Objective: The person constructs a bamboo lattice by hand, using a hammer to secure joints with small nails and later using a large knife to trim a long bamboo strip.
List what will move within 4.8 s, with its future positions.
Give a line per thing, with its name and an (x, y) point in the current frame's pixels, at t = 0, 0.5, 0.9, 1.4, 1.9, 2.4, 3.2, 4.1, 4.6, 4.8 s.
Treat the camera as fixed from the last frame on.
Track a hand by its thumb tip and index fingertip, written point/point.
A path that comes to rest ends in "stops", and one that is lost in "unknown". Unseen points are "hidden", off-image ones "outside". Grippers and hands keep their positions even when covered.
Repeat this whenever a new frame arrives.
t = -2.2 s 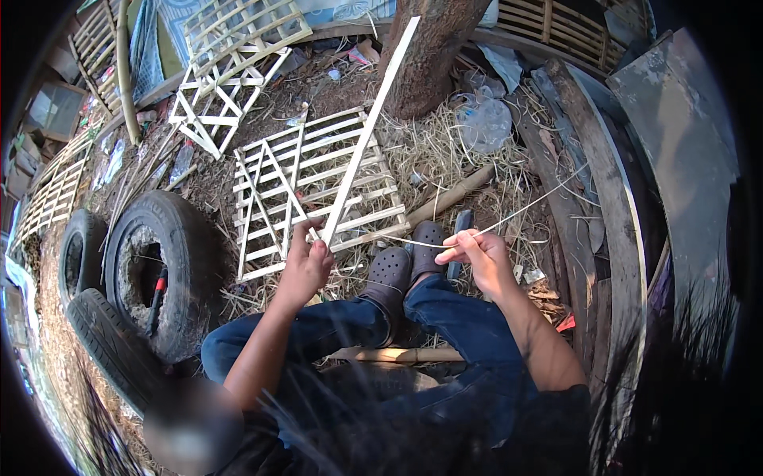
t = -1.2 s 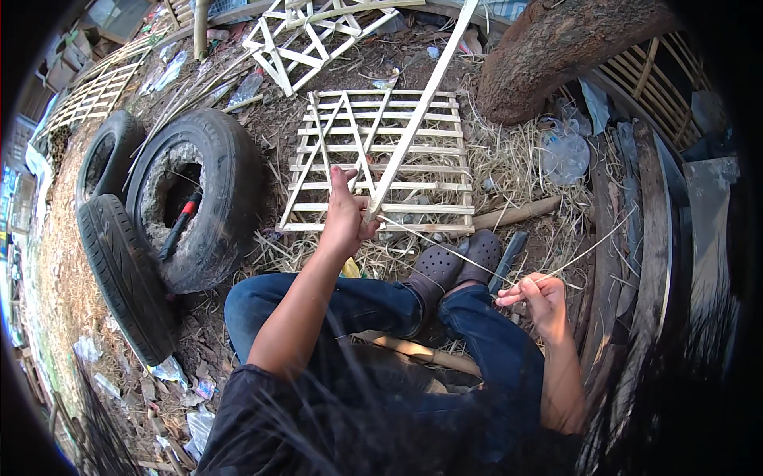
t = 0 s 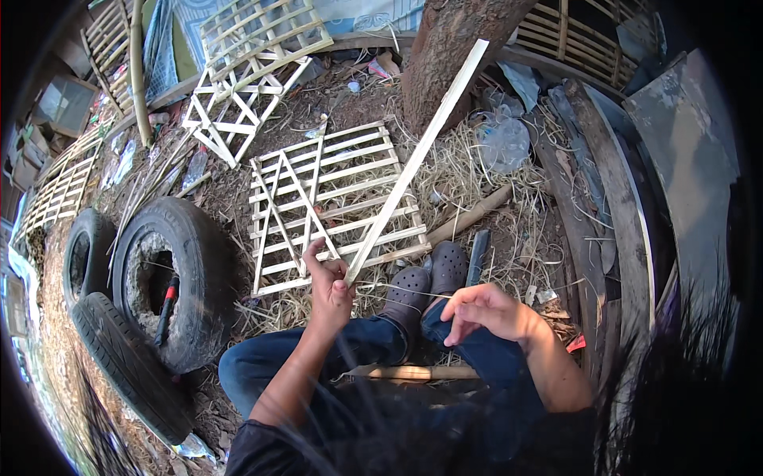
long flat bamboo strip: (416, 161) (496, 178) (383, 231) (418, 277) (357, 251) (278, 232) (391, 208) (387, 201) (406, 214) (422, 235)
thin bamboo sliver: (453, 317) (543, 276) (598, 244) (605, 246) (582, 238) hidden hidden hidden hidden hidden
machete with dark handle: (476, 262) (476, 262) (476, 262) (476, 262) (476, 262) (476, 262) (485, 277) (550, 265) (324, 298) (344, 310)
left hand: (342, 283)/(326, 241) (421, 355)/(401, 287) (386, 287)/(400, 192) (317, 320)/(315, 258) (245, 312)/(236, 261) (253, 333)/(253, 310) (379, 337)/(378, 314) (384, 327)/(371, 327) (390, 346)/(379, 335) (392, 351)/(379, 339)
right hand: (456, 308)/(455, 313) (452, 270)/(443, 262) (469, 280)/(470, 275) (511, 262)/(524, 258) (558, 230)/(568, 252) (500, 293)/(508, 285) (470, 328)/(475, 327) (516, 280)/(517, 284) (404, 329)/(408, 307) (423, 323)/(426, 303)

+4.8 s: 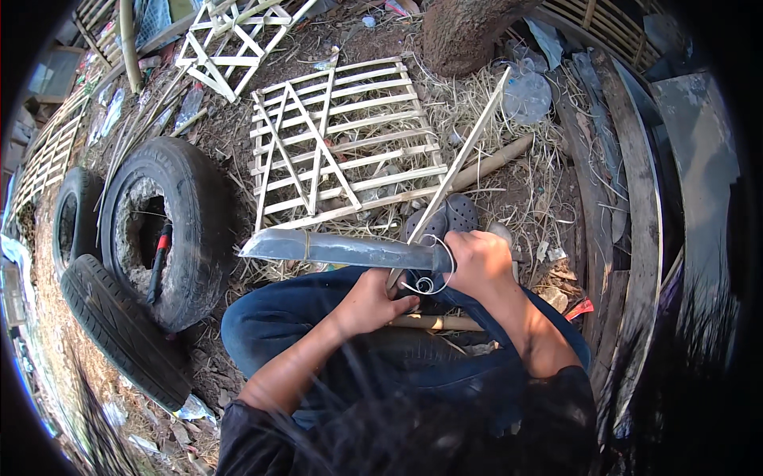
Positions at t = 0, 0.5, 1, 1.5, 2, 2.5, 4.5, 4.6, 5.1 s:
long flat bamboo strip: (453, 173) (472, 184) (478, 194) (500, 214) (527, 228) (522, 203) (522, 238) stops
machete with dark handle: (364, 252) (395, 246) (643, 168) (612, 239) (682, 251) (634, 236) (672, 255) (675, 256) (652, 264)
left hand: (415, 300)/(401, 286) (424, 302)/(407, 289) (418, 324)/(395, 305) (443, 335)/(419, 320) (454, 330)/(438, 318) (473, 317)/(455, 305) (452, 314)/(436, 322) (455, 312)/(440, 320) (452, 322)/(437, 327)
right hand: (447, 270)/(453, 248) (482, 244)/(496, 231) (643, 229)/(651, 224) (509, 282)/(519, 264) (546, 272)/(560, 254) (529, 279)/(541, 264) (572, 259)/(577, 252) (572, 260)/(577, 253) (552, 261)/(555, 254)

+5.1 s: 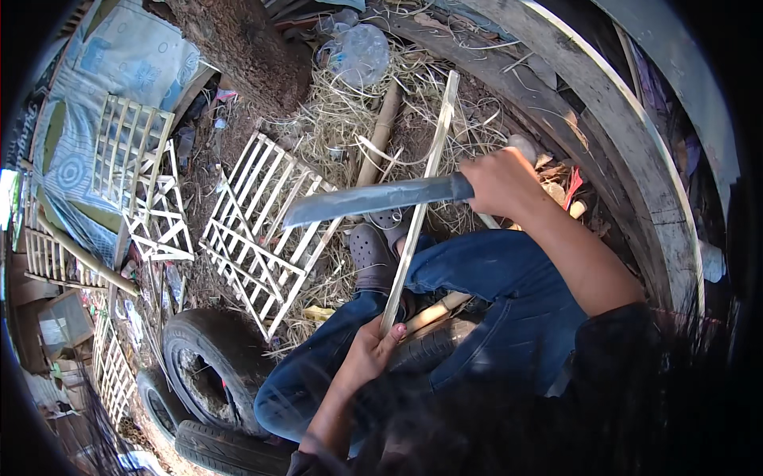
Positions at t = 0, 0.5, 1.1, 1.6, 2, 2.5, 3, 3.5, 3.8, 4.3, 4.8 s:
long flat bamboo strip: (423, 200) (396, 197) (427, 202) (424, 190) (413, 189) (412, 181) (421, 188) (417, 184) (422, 181) (419, 193) (412, 216)
machete with dark handle: (399, 194) (419, 111) (430, 110) (422, 128) (463, 99) (397, 203) (406, 183) (399, 203) (420, 155) (459, 112) (453, 177)
left hand: (403, 326)/(401, 334) (387, 321)/(387, 331) (406, 335)/(400, 337) (402, 320)/(400, 322) (400, 317)/(397, 327) (391, 316)/(395, 331) (406, 319)/(403, 321) (408, 332)/(396, 331) (411, 327)/(401, 322) (391, 308)/(391, 314) (323, 214)/(405, 257)
right hand: (477, 190)/(475, 179) (505, 165)/(507, 155) (509, 144)/(513, 134) (504, 165)/(506, 151) (538, 146)/(538, 133) (475, 200)/(473, 184) (489, 184)/(487, 168) (477, 185)/(475, 169) (500, 170)/(501, 156) (524, 146)/(524, 136) (496, 206)/(501, 203)

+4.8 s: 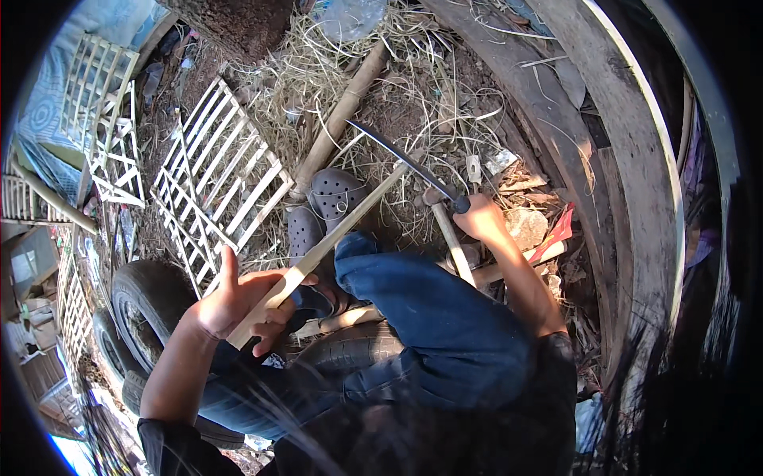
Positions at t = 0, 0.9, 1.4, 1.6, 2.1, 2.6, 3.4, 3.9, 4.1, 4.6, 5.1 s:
long flat bamboo strip: (328, 242) (329, 134) (338, 132) (343, 121) (339, 114) (329, 110) (339, 130) (327, 107) (318, 103) (279, 63) (306, 57)
machete with dark handle: (417, 168) (419, 157) (415, 150) (423, 155) (427, 160) (416, 155) (426, 155) (411, 151) (402, 146) (407, 132) (412, 133)
left hand: (213, 236)/(316, 283) (250, 67)/(309, 68) (261, 49)/(328, 62) (283, 34)/(352, 48) (285, 30)/(351, 41) (268, 28)/(338, 41) (258, 57)/(295, 73) (264, 31)/(300, 43) (234, 9)/(287, 17) (198, 82)/(207, 71) (113, 293)/(105, 276)
right hand: (458, 214)/(465, 210) (446, 214)/(456, 217) (435, 205)/(445, 212) (442, 208)/(453, 216) (456, 217)/(461, 220) (448, 201)/(455, 214) (453, 194)/(464, 218) (433, 182)/(445, 206) (427, 181)/(438, 208) (435, 169)/(444, 206) (430, 159)/(442, 201)

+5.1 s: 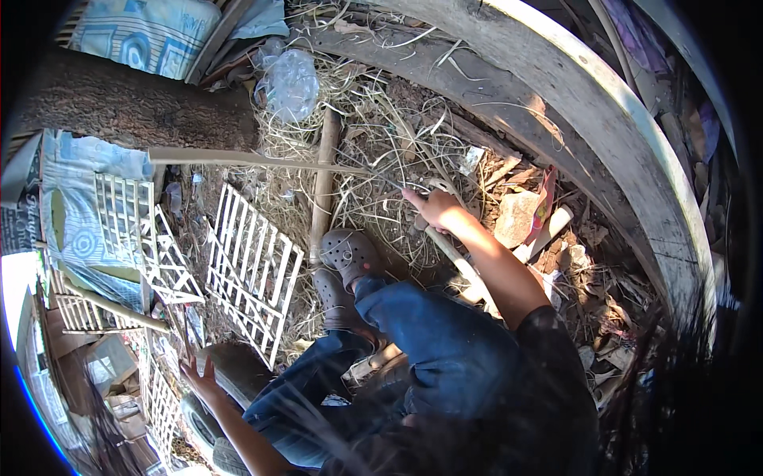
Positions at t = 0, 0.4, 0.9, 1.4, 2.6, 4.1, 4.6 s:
long flat bamboo strip: (262, 161) (308, 166) (387, 215) (360, 312) (234, 380) (260, 385) (252, 384)
machete with dark handle: (379, 176) (390, 180) (394, 179) (315, 167) (256, 318) (317, 43) (254, 317)
left hand: (187, 369)/(179, 358) (190, 392)/(181, 387) (192, 397)/(185, 385) (288, 324)/(336, 299) (306, 406)/(301, 414) (328, 418)/(334, 423) (314, 428)/(323, 427)
right hand: (401, 193)/(434, 222) (410, 193)/(440, 222) (411, 190)/(444, 219) (376, 206)/(401, 186) (314, 304)/(291, 294) (402, 125)/(416, 110) (314, 310)/(300, 288)

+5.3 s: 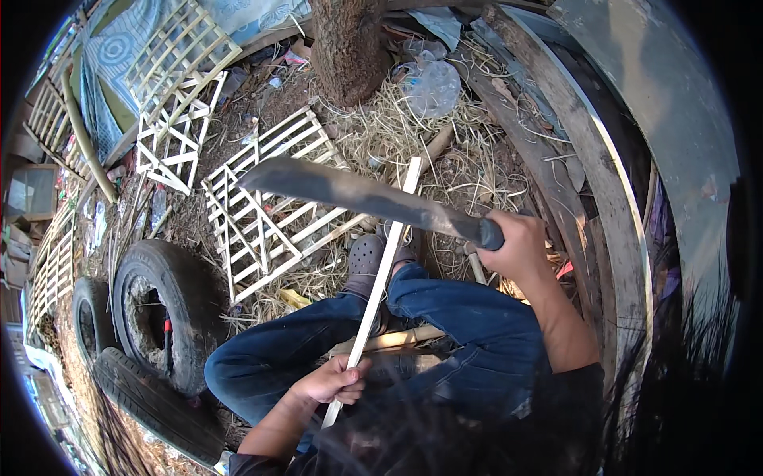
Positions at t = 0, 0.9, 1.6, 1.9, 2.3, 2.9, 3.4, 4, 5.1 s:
long flat bamboo strip: (377, 292) (394, 286) (377, 298) (382, 293) (324, 308) (334, 247) (328, 260) (374, 230) (372, 177)
machete with dark handle: (393, 205) (376, 231) (462, 151) (385, 219) (599, 135) (348, 193) (302, 163) (404, 124) (299, 201)
left hand: (352, 372)/(348, 376) (383, 363)/(364, 369) (376, 364)/(354, 367) (381, 369)/(354, 372) (333, 375)/(312, 383) (337, 317)/(327, 330) (334, 325)/(326, 334) (345, 338)/(357, 311) (350, 322)/(329, 324)
right hand: (479, 240)/(486, 225) (461, 251)/(469, 237) (522, 221)/(530, 214) (470, 244)/(477, 222) (586, 205)/(590, 207) (444, 256)/(453, 246) (339, 262)/(347, 256) (372, 229)/(387, 234) (375, 257)/(380, 241)

